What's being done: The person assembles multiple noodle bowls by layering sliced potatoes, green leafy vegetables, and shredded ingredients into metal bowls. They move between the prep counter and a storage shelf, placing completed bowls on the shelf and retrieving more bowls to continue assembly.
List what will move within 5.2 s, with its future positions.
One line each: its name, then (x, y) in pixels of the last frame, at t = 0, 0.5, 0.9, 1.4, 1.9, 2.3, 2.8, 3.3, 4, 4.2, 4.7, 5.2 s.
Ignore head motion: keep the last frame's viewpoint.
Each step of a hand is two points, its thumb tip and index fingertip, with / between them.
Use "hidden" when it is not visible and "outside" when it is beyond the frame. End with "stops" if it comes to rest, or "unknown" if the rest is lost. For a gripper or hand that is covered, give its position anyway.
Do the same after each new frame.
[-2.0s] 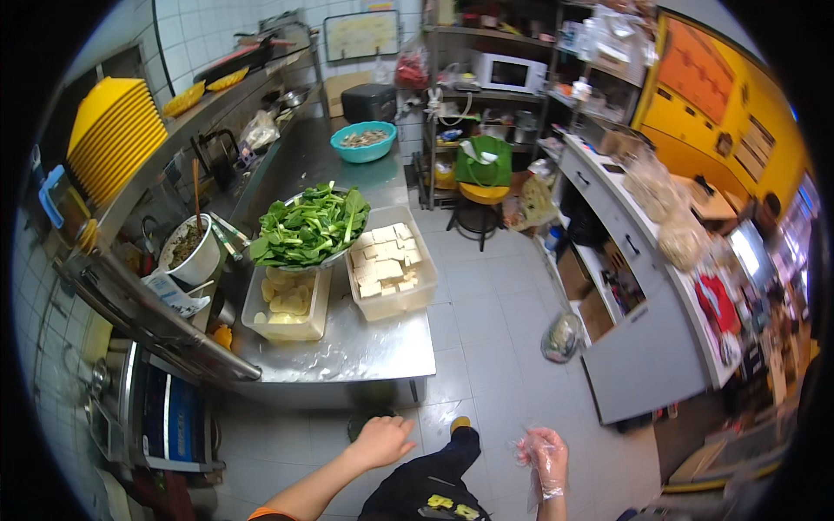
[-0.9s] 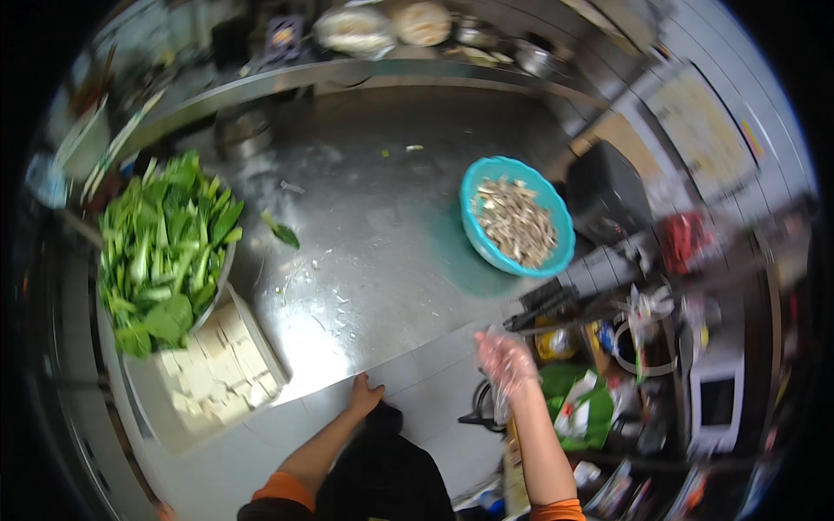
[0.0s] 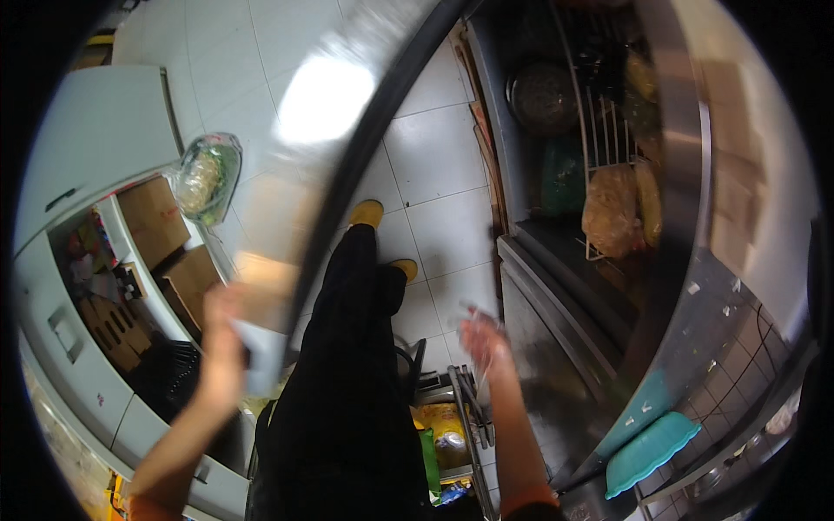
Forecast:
steel fridge door: (332, 169) (320, 32) (320, 32) (320, 32) (320, 32) (320, 32) (320, 32) (320, 32) (320, 32) (320, 32) (336, 27) (358, 32)
stacked steel bowls with white noodles: (541, 98) (541, 98) (541, 98) (545, 102) (529, 177) (524, 202) (525, 203) (521, 222) (588, 454) (681, 366) (733, 355) (733, 355)
steel bowl of greens and tofu strips: hidden hidden hidden hidden (601, 108) (607, 108) (580, 97) (451, 129) (277, 368) (173, 466) hidden hidden
left hand: (222, 318)/(229, 289) (288, 166)/(271, 150) (376, 164)/(367, 151) (309, 158)/(306, 144) (571, 93)/(566, 91) (586, 101)/(578, 94) (541, 91)/(542, 97) (421, 122)/(423, 118) (220, 224)/(232, 200) (147, 357)/(156, 312) (72, 415)/(72, 388) unknown
right hand: (475, 324)/(472, 312) (544, 143)/(537, 146) (592, 145)/(587, 145) (546, 137)/(545, 132) (523, 225)/(533, 213) (519, 248)/(528, 238) (526, 249)/(532, 236) (521, 260)/(534, 249) (559, 467)/(571, 439) (644, 389)/(641, 392) (157, 146)/(181, 89) (151, 171)/(167, 118)

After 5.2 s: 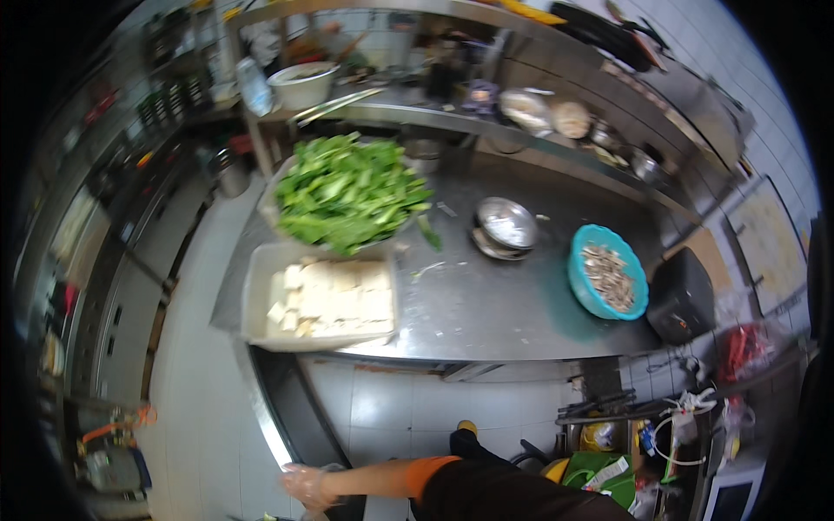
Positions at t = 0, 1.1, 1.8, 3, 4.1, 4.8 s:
stacked steel bowls with white noodles: (504, 227) (504, 227) (504, 227) (496, 198) (490, 188) (490, 188)
steel bowl of greens and tofu strips: hidden (571, 276) (572, 286) (618, 248) (604, 246) (604, 246)
steel bowl of greens and tofu strips: hidden hidden hidden (562, 307) (454, 272) (485, 261)
steel bowl of greens and tofu strips: hidden hidden hidden hidden (596, 257) (552, 221)
teal colander of mushrooms: (607, 272) (697, 235) (688, 183) stops
handful of bok choy leaves: hidden hidden hidden (558, 304) (458, 271) (489, 260)
left hand: (275, 487)/(271, 478) (561, 265)/(550, 263) (547, 311)/(537, 311) (479, 223)/(482, 234) (440, 296)/(439, 302) (551, 296)/(542, 296)
right hand: (302, 505)/(289, 491) (721, 285)/(713, 282) (706, 199)/(700, 198) (632, 273)/(636, 270) (606, 267)/(608, 263) (581, 250)/(578, 251)

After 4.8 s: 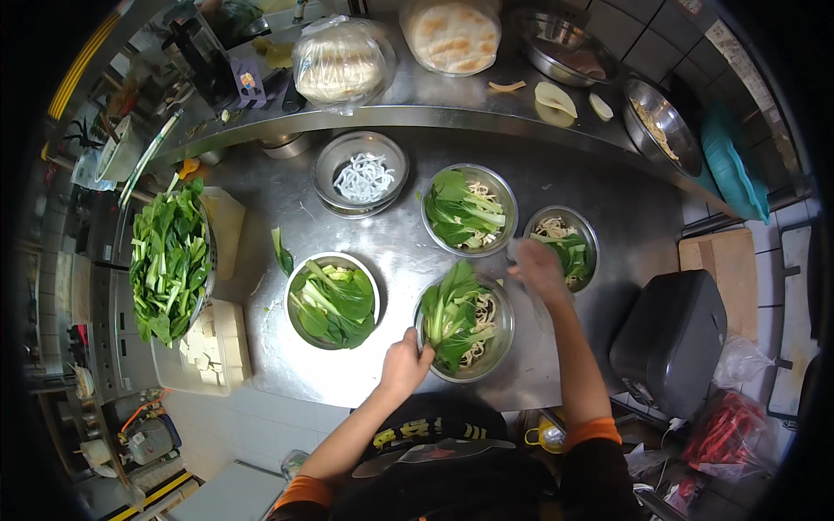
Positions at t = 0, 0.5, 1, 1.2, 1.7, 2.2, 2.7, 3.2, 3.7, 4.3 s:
steel bowl of greens and tofu strips: (469, 208) (469, 208) (469, 208) (469, 208) (532, 227) (455, 241) (429, 240) stops
steel bowl of greens and tofu strips: (464, 326) (325, 323) (418, 355) stops
steel bowl of greens and tofu strips: hidden (465, 327) (513, 341) stops
handful of bok choy leaves: (332, 303) (332, 303) (332, 303) (332, 303) (332, 303) (332, 303) (323, 302) (347, 316) (355, 309) (340, 305)
left hand: (429, 343)/(416, 342) (277, 359)/(277, 351) (381, 372)/(381, 372) (370, 380)/(363, 393) (460, 236)/(499, 245) (295, 310)/(297, 305) (330, 337)/(327, 346) (305, 342)/(297, 333) (316, 306)/(314, 285) (308, 300)/(309, 288)
right hand: (518, 252)/(519, 248) (494, 337)/(503, 320) (555, 302)/(565, 301) (491, 248)/(477, 262) (568, 259)/(565, 252) (494, 257)/(497, 260) (329, 319)/(332, 263) (354, 295)/(348, 271) (367, 293)/(362, 271) (340, 317)/(337, 275)

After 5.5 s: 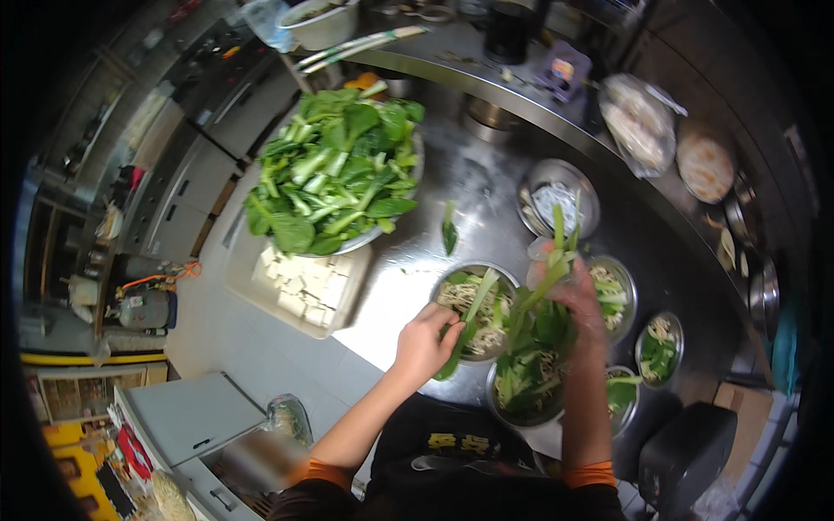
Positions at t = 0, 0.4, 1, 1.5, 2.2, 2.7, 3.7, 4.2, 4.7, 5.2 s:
steel bowl of greens and tofu strips: (476, 311) (476, 311) (476, 311) (476, 311) (476, 311) (476, 311) (448, 306) (411, 344) (478, 358) (513, 354)
steel bowl of greens and tofu strips: (528, 384) (528, 384) (528, 384) (528, 384) (528, 384) (528, 384) (527, 375) (476, 229) stops
handful of bok choy leaves: (541, 297) (348, 189) stops
left hand: (460, 324)/(453, 321) (269, 193)/(256, 187) (461, 298)/(464, 293) (492, 315)/(497, 304) (460, 297)/(460, 293) (437, 298)/(441, 292) (412, 335)/(409, 338) (364, 362)/(362, 358) (431, 352)/(429, 345) (471, 346)/(464, 340)
right hand: (548, 286)/(542, 239) (385, 144)/(411, 101) (495, 324)/(508, 322) (535, 308)/(534, 303) (526, 316)/(530, 314) (565, 354)/(573, 352) (543, 404)/(539, 403) (516, 300)/(514, 297) (512, 361)/(520, 360) (582, 380)/(588, 368)

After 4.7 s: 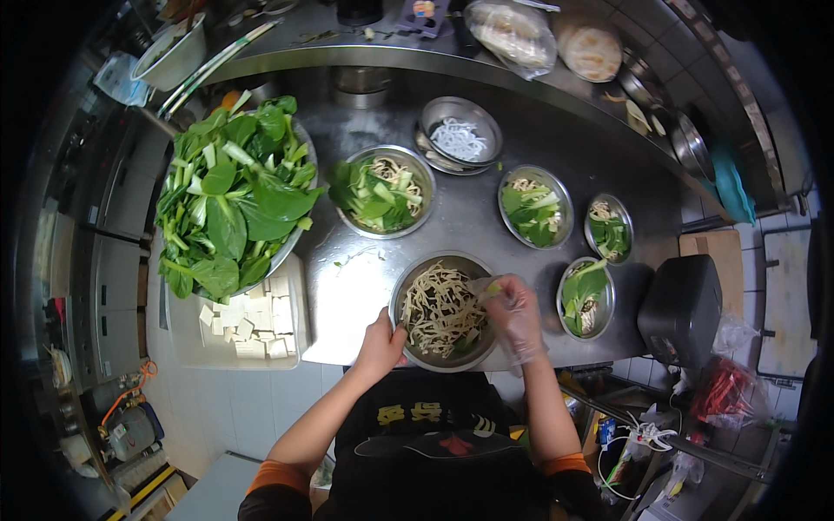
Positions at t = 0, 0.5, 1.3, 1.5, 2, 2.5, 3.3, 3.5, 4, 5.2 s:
steel bowl of greens and tofu strips: (447, 311) (477, 293) (485, 292) stops
large steel basin of leafy greens: (235, 199) (235, 199) (235, 199) (235, 199) (235, 199) (235, 199) (236, 204) (216, 250) (198, 332) (208, 322)
small pale vegetable stalk piece: hidden hidden (491, 315) (483, 312) (599, 287) (479, 290) (157, 368) (129, 371) (100, 326) (325, 176)
left hand: (401, 327)/(396, 322) (434, 304)/(424, 302) (485, 326)/(477, 324) (476, 325)/(474, 316) (597, 302)/(591, 299) (482, 295)/(483, 283) (157, 374)/(157, 367) (127, 378)/(125, 371) (97, 331)/(96, 323) (324, 176)/(326, 178)
right hand: (482, 298)/(489, 293) (556, 283)/(557, 270) (600, 264)/(605, 249) (602, 291)/(606, 278) (618, 296)/(621, 290) (585, 289)/(578, 293) (311, 239)/(320, 234) (307, 277)/(323, 264) (284, 349)/(291, 348) (389, 349)/(379, 329)

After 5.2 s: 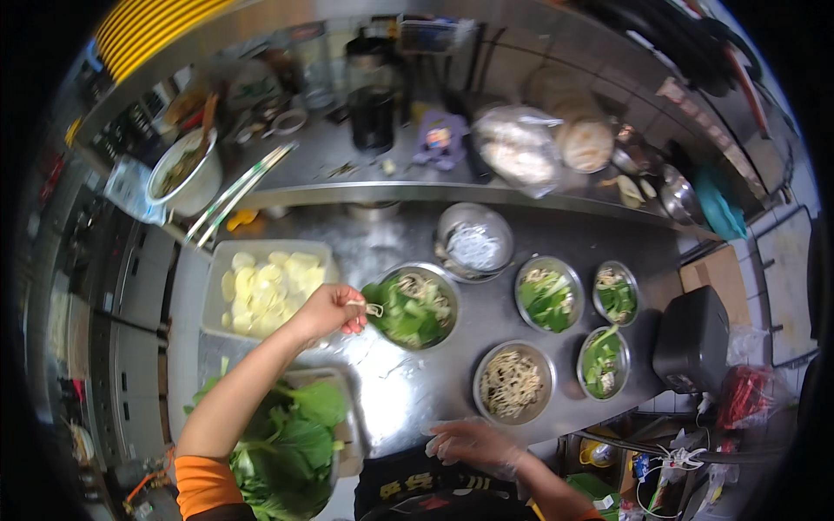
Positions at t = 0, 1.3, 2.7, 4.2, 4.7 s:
steel bowl of shredded strips: (678, 195) (602, 334) (411, 419) stops
small pale vegetable stalk piece: (365, 307) (428, 426) hidden hidden hidden
clear tub of potato slices: (270, 289) (270, 289) (270, 289) (336, 306) (334, 303)
left hand: (364, 308)/(366, 309) (438, 430)/(435, 424) (297, 355)/(292, 352) (373, 282)/(363, 284) (364, 307)/(366, 293)
right hand: (443, 450)/(430, 432) (643, 346)/(644, 332) (412, 310)/(412, 280) (511, 342)/(506, 337) (525, 355)/(519, 350)

